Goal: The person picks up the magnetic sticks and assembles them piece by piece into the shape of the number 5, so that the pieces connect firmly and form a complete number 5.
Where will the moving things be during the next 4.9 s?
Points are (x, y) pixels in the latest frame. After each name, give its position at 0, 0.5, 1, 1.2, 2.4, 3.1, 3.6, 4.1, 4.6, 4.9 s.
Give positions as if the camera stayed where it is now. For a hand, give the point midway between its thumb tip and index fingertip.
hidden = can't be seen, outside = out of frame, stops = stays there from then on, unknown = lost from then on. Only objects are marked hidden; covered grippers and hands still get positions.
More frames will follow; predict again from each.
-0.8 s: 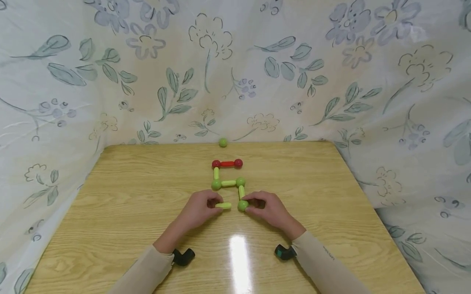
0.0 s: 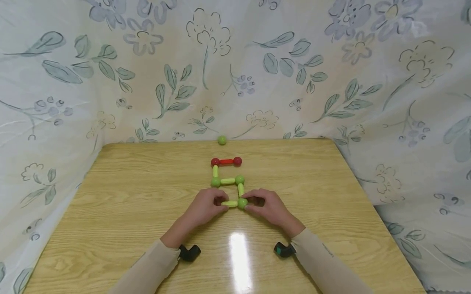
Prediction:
left hand: (230, 207) (230, 206) (230, 206) (227, 199) (213, 143) (219, 135) (223, 138) (224, 140) (219, 140) (215, 143)

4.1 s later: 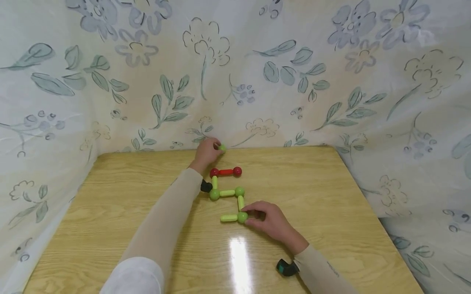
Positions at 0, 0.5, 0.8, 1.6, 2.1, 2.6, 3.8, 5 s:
green magnetic ball: (222, 149) (217, 148) (212, 152) (209, 157) (207, 161) (201, 170) (204, 203) (211, 217)
left hand: (223, 148) (218, 149) (214, 152) (209, 157) (207, 161) (202, 169) (205, 204) (214, 219)

